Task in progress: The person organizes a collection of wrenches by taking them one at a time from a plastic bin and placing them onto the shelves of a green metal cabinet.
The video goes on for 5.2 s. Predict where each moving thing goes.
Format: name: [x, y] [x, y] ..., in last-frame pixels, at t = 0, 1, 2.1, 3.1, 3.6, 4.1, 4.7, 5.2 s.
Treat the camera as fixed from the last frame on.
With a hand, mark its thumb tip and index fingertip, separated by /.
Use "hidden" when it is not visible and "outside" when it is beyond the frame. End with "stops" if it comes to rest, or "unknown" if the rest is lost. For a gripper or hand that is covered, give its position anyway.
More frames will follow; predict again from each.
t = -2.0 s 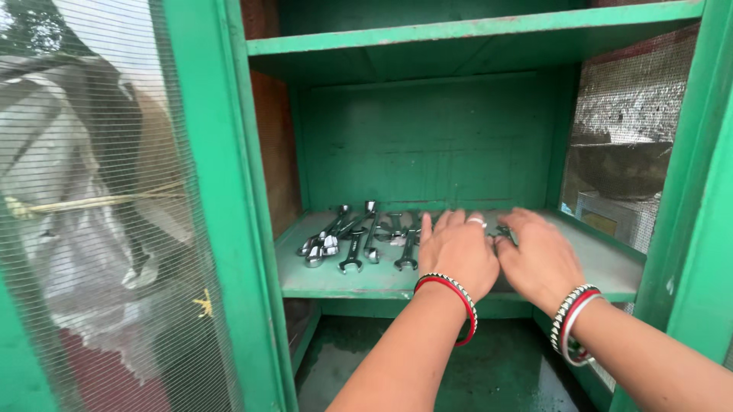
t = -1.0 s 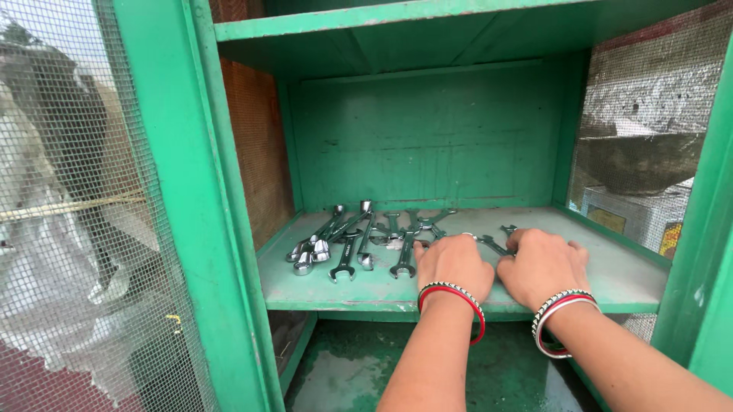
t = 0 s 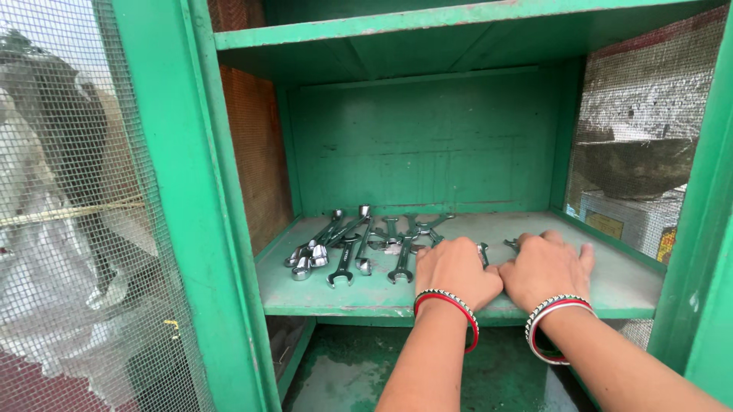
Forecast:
small steel wrench: [512, 245] [503, 253] [579, 326] outside hidden hidden hidden hidden
short steel wrench: [483, 254] [477, 250] [502, 302] hidden hidden hidden hidden hidden
left hand: [488, 273]/[472, 276] [467, 266]/[459, 266] [505, 350]/[509, 334] outside [427, 395]/[431, 359] [428, 256]/[414, 245] [420, 258]/[410, 254] [402, 255]/[407, 252]
right hand: [499, 267]/[522, 252] [521, 269]/[520, 264] [597, 356]/[601, 343] outside [485, 409]/[473, 368] [442, 263]/[437, 238] [430, 261]/[424, 246] [440, 254]/[443, 254]

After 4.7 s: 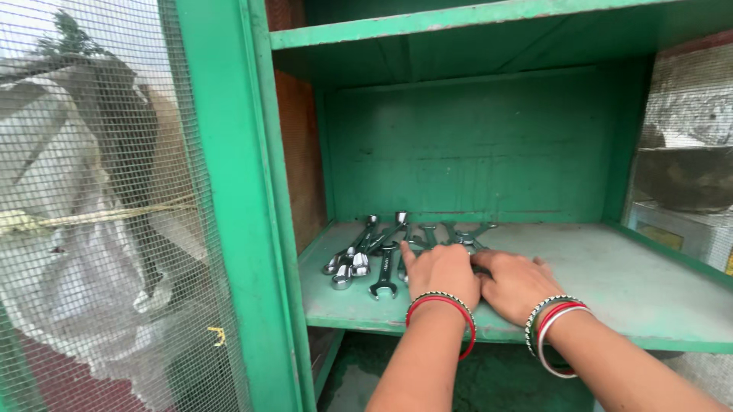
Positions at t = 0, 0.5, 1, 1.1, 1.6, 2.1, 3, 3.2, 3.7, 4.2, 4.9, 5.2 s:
chrome open-ended wrench: [478, 245] [484, 249] [482, 251] [484, 254] [482, 250] [489, 259] [505, 276] [520, 287] [567, 332] outside hidden hidden
left hand: [473, 275]/[460, 270] [453, 271]/[457, 268] [460, 270]/[461, 269] [458, 267]/[459, 270] [478, 278]/[489, 274] [484, 271]/[483, 269] [495, 292]/[494, 293] [520, 316]/[498, 314] [589, 390]/[551, 338] outside outside outside/[544, 410]
right hand: [483, 279]/[474, 262] [496, 272]/[497, 272] [487, 275]/[496, 282] [488, 273]/[504, 287] [496, 275]/[495, 275] [491, 262]/[498, 249] [525, 287]/[524, 295] [542, 311]/[542, 321] [607, 373]/[601, 357] outside outside outside/[598, 410]

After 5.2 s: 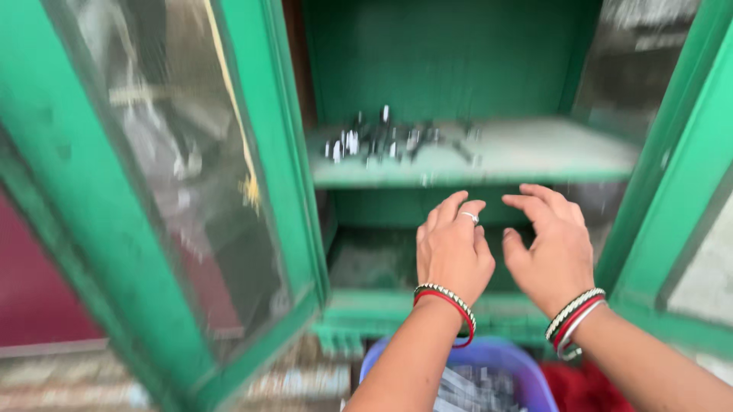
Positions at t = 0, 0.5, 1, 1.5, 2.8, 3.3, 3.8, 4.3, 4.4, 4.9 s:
slim open-ended wrench: [462, 150] [464, 145] [466, 141] [472, 154] [526, 157] [511, 331] hidden hidden hidden hidden
left hand: [476, 232]/[478, 205] [471, 124]/[461, 106] [458, 143]/[458, 144] [457, 139]/[461, 145] [490, 175]/[506, 149] [500, 347]/[494, 345] [453, 339]/[464, 322] [451, 131]/[455, 108] [453, 109]/[448, 91] [448, 120]/[437, 123]
right hand: [510, 233]/[510, 197] [477, 138]/[478, 122] [475, 142]/[468, 137] [476, 144]/[476, 146] [551, 160]/[544, 150] [543, 313]/[537, 311] [520, 338]/[512, 329] [493, 143]/[490, 112] [482, 115]/[481, 87] [454, 127]/[458, 111]

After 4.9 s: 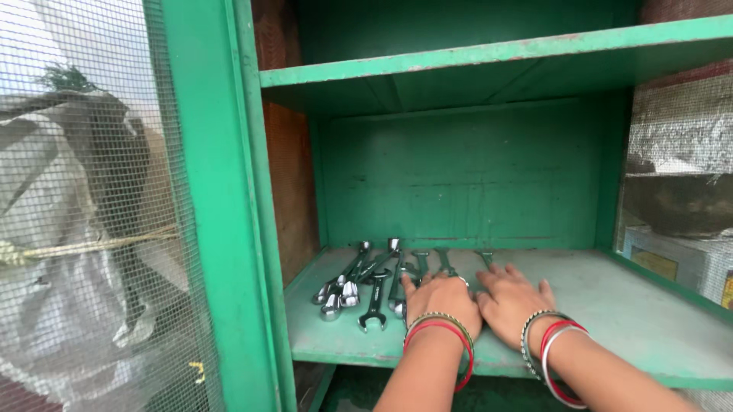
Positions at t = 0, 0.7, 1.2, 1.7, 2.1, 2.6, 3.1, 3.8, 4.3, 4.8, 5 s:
steel open-ended wrench: [487, 260] [487, 266] [480, 266] [491, 295] [488, 301] [494, 314] [535, 359] outside hidden hidden hidden
left hand: [475, 295]/[460, 292] [463, 303]/[465, 302] [464, 308]/[465, 300] [466, 306]/[464, 296] [468, 308]/[467, 295] [478, 320]/[488, 304] [525, 387]/[525, 343] outside outside outside/[505, 362] [477, 349]/[461, 287]
right hand: [481, 296]/[483, 271] [485, 290]/[487, 281] [483, 285]/[493, 275] [513, 323]/[515, 319] [497, 327]/[508, 320] [500, 340]/[517, 344] outside outside outside outside/[548, 404] [496, 376]/[489, 316]

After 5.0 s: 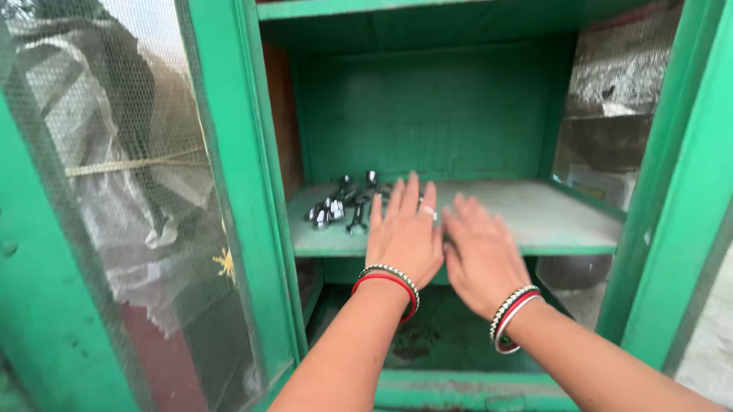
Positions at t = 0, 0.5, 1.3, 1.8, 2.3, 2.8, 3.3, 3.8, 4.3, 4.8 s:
long open-ended wrench: hidden hidden hidden hidden [436, 233] [489, 289] outside outside hidden hidden
left hand: [437, 230]/[428, 186] [415, 219]/[411, 212] [415, 220]/[416, 223] [416, 226]/[421, 228] [437, 243]/[426, 230] [450, 307]/[446, 292] outside outside outside [438, 291]/[440, 245]
right hand: [450, 248]/[448, 207] [429, 220]/[418, 206] [432, 220]/[425, 216] [433, 221]/[437, 222] [453, 234]/[458, 232] [517, 299]/[522, 293] outside outside outside [451, 309]/[451, 267]

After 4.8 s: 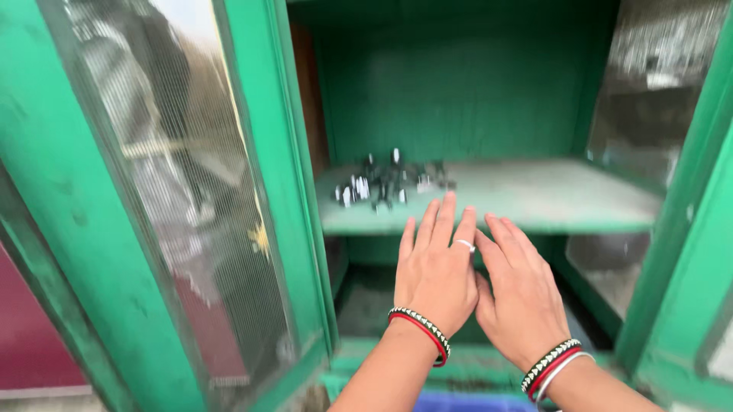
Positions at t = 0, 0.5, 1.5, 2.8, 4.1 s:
chrome ring spanner: [399, 176] [399, 176] [399, 176] [411, 162] [415, 171]
left hand: [465, 257]/[467, 212] [440, 191]/[426, 188] [428, 188]/[422, 186] [421, 173]/[421, 172] [395, 137]/[392, 154]
right hand: [478, 274]/[478, 233] [453, 193]/[454, 179] [442, 192]/[439, 182] [443, 181]/[439, 161] [455, 182]/[466, 151]

